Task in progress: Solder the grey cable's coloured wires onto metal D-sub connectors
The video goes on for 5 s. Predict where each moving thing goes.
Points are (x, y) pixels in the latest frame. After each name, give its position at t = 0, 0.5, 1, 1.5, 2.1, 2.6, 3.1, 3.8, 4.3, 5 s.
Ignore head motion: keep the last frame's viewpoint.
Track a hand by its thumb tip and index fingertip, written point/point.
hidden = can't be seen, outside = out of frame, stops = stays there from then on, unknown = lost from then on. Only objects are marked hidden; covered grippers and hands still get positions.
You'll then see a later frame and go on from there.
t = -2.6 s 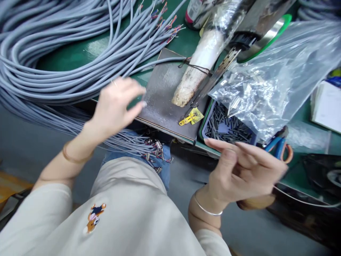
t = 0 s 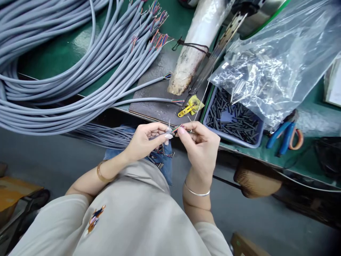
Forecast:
thin solder wire: (204, 96) (201, 105) (189, 118) (191, 118) (193, 119) (198, 104) hidden hidden (199, 103) (200, 106)
left hand: (176, 140)/(172, 136) (171, 132)/(171, 130) (171, 132)/(172, 132) (171, 131)/(171, 131) (173, 133)/(174, 133) (176, 132)/(172, 131) (173, 135)/(174, 137) (171, 138)/(176, 139) (174, 136)/(173, 135) (172, 139)/(173, 140)
right hand: (178, 128)/(177, 132) (175, 128)/(174, 131) (176, 130)/(176, 132) (175, 129)/(174, 130) (176, 129)/(178, 132) (180, 128)/(178, 131) (180, 131)/(178, 132) (180, 135)/(176, 135) (177, 132)/(177, 136) (177, 133)/(174, 132)

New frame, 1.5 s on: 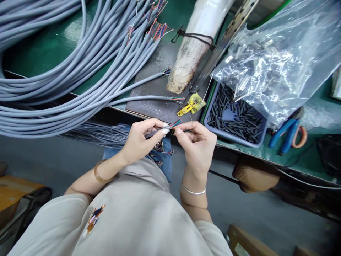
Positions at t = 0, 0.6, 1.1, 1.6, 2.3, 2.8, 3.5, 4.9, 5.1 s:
grey cable with coloured wires: (159, 131) (160, 132) (162, 133) (162, 134) (161, 139) (163, 136) (162, 137) (159, 136) (159, 136)
thin solder wire: (191, 117) (193, 119) (199, 103) hidden hidden (200, 102) (202, 105) (201, 104) hidden
left hand: (170, 132)/(170, 131) (172, 134)/(173, 134) (175, 133)/(171, 132) (172, 136)/(173, 137) (170, 139)/(175, 140) (173, 138)/(172, 136) (171, 140)/(172, 141) (168, 137)/(167, 136) (168, 138)/(170, 136)
right hand: (174, 129)/(173, 130) (175, 129)/(177, 132) (180, 129)/(178, 131) (179, 132)/(178, 133) (179, 135)/(176, 136) (177, 132)/(176, 137) (177, 134)/(174, 132) stops

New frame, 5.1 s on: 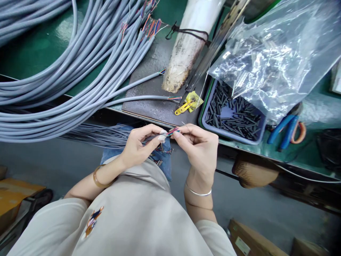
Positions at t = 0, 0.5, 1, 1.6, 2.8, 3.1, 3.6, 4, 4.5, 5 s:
grey cable with coloured wires: (157, 136) (157, 137) (157, 139) (159, 140) (158, 135) (155, 134) (155, 134) (155, 135) (158, 140) (150, 140)
thin solder wire: hidden hidden hidden hidden (192, 103) (193, 103) (194, 106) (197, 108) (201, 112) (206, 116)
left hand: (166, 138)/(167, 136) (167, 139)/(167, 139) (168, 141)/(169, 141) (170, 142)/(169, 144) (178, 138)/(168, 138) (170, 134)/(165, 139) (171, 132)/(168, 137) (178, 137)/(168, 136) (183, 144)/(169, 144) (164, 140)/(158, 147)
right hand: (173, 132)/(170, 133) (174, 133)/(171, 132) (174, 134)/(170, 134) (174, 136)/(173, 139) (175, 130)/(170, 135) (173, 130)/(169, 134) (173, 132)/(170, 133) (172, 135)/(172, 144) (172, 135)/(169, 137) (204, 151)/(197, 145)

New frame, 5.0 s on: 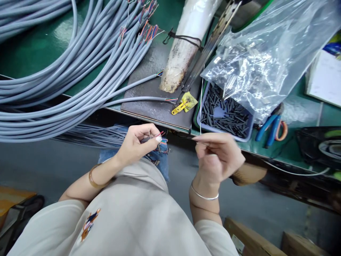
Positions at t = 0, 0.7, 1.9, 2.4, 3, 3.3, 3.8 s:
grey cable with coloured wires: (149, 138) (133, 124) (121, 145) (125, 145) (152, 133) (156, 136) (155, 124)
metal D-sub connector: hidden hidden hidden hidden (208, 123) (181, 127) (179, 119)
thin solder wire: (201, 114) hidden hidden hidden hidden (190, 114) (202, 99)
left hand: (163, 138)/(156, 144) (151, 119)/(144, 122) (123, 146)/(123, 146) (128, 144)/(126, 145) (167, 137)/(159, 139) (170, 139)/(164, 142) (171, 122)/(168, 127)
right hand: (200, 146)/(193, 141) (220, 89)/(222, 91) unknown

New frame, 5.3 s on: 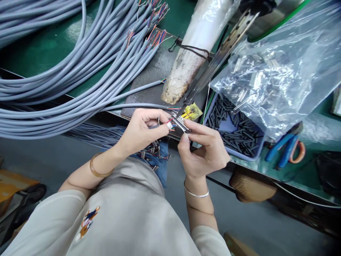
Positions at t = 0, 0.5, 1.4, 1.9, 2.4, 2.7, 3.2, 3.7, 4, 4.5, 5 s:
grey cable with coloured wires: (157, 127) (155, 128) (154, 129) (155, 127) (155, 125) (155, 125) (158, 136) (153, 132) (154, 129) (155, 124) (155, 127)
metal D-sub connector: (180, 124) (178, 122) (177, 124) (177, 121) (177, 118) (176, 121) (181, 136) (175, 130) (174, 123) (176, 118) (175, 121)
thin solder wire: (207, 103) (205, 102) (206, 103) (205, 102) (202, 100) (201, 100) (205, 108) (204, 105) (204, 104) (200, 102) (200, 106)
left hand: (174, 127)/(168, 133) (173, 126)/(167, 132) (172, 129)/(168, 134) (169, 126)/(167, 131) (169, 124)/(167, 130) (170, 124)/(168, 130) (179, 141)/(171, 142) (170, 133)/(165, 137) (171, 127)/(165, 131) (173, 122)/(168, 127) (173, 126)/(167, 129)
right hand: (181, 134)/(183, 137) (179, 132)/(181, 134) (179, 133)/(181, 136) (178, 130)/(180, 135) (177, 127)/(179, 131) (174, 130)/(176, 134) (186, 136)/(185, 133) (181, 140)/(188, 138) (177, 135)/(179, 140) (178, 130)/(180, 135) (175, 134)/(176, 138)

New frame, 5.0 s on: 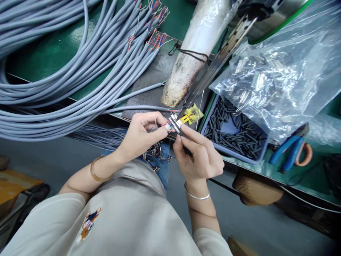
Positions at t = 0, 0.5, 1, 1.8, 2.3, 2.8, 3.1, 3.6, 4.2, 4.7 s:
grey cable with coloured wires: (155, 129) (150, 139) (150, 135) (155, 126) (154, 128) (155, 127) (156, 127) (156, 132) (144, 142) (142, 142)
metal D-sub connector: (175, 124) (171, 134) (169, 126) (175, 116) (174, 118) (174, 117) (177, 117) (175, 125) (163, 137) (161, 138)
thin solder wire: (200, 109) (197, 113) (197, 104) (198, 88) (199, 87) (197, 89) (194, 91) (198, 93) (206, 117) hidden
left hand: (173, 129)/(167, 132) (170, 141)/(164, 137) (169, 134)/(158, 135) (171, 124)/(163, 127) (173, 124)/(162, 127) (172, 124)/(162, 126) (178, 123)/(164, 126) (171, 136)/(168, 128) (149, 147)/(146, 143) (144, 147)/(143, 145)
right hand: (175, 136)/(176, 141) (176, 140)/(179, 145) (174, 138)/(174, 140) (176, 129)/(177, 132) (176, 130)/(179, 137) (176, 128)/(178, 134) (176, 128)/(177, 131) (182, 132)/(183, 134) (200, 152)/(204, 148) (166, 155)/(167, 160)

